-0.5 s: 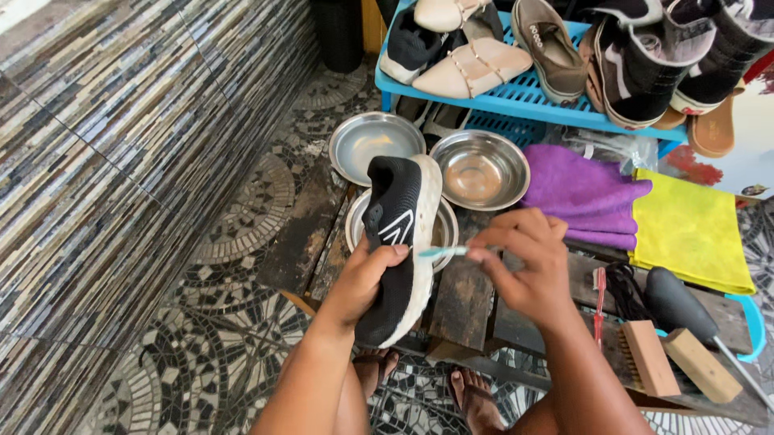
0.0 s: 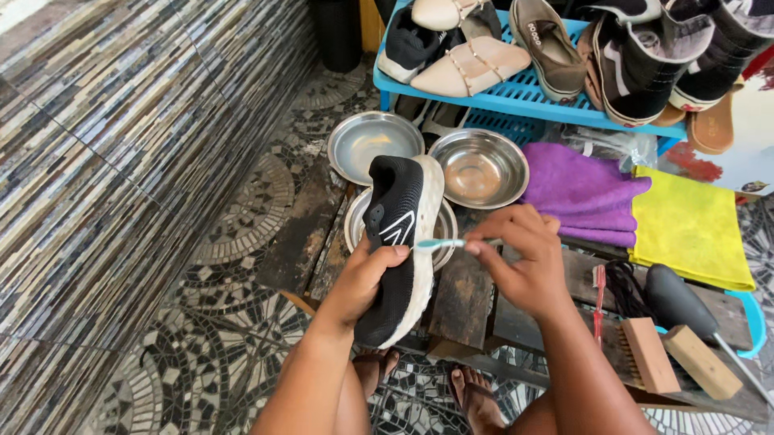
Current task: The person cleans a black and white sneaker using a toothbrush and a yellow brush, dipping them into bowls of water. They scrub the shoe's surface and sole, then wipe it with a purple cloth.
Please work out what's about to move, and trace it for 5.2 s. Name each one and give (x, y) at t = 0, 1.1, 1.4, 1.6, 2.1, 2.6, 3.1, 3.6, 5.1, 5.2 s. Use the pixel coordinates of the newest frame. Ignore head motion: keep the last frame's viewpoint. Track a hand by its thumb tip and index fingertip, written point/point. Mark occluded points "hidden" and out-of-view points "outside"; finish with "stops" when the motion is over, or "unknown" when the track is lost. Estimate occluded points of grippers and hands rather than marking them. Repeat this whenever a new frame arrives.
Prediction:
teal and white toothbrush: (456, 243) (454, 259) (456, 267) (460, 246) (456, 264) (445, 282) (460, 250) (444, 279) (421, 310) (444, 285)
left hand: (403, 256)/(402, 231) (400, 262)/(403, 236) (399, 259)/(401, 237) (401, 259)/(403, 236) (397, 252)/(398, 233) (402, 256)/(405, 235) (407, 255)/(410, 238) (395, 241)/(396, 231) (400, 237)/(389, 216) (399, 236)/(389, 215)
right hand: (467, 247)/(469, 242) (466, 260)/(467, 255) (467, 268)/(463, 268) (473, 247)/(473, 246) (468, 266)/(468, 268) (456, 279)/(456, 278) (476, 250)/(477, 252) (462, 279)/(460, 281) (434, 304)/(438, 303) (458, 278)/(460, 278)

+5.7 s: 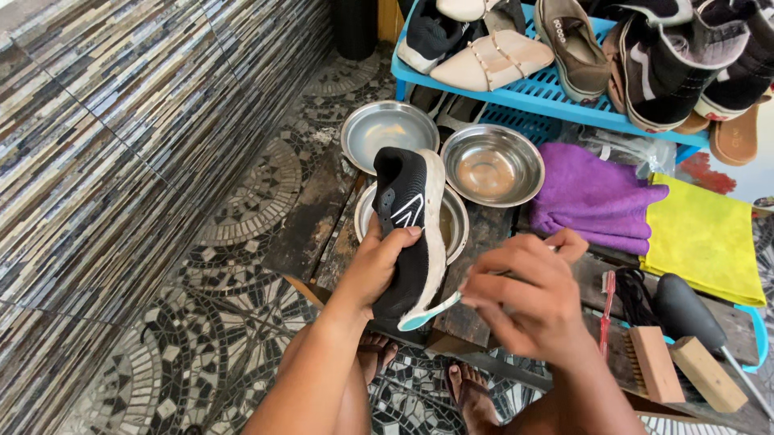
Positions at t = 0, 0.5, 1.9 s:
teal and white toothbrush: (444, 304) (457, 294) (454, 301)
right hand: (461, 296)/(458, 292) (477, 286)/(472, 281) (473, 294)/(470, 288)

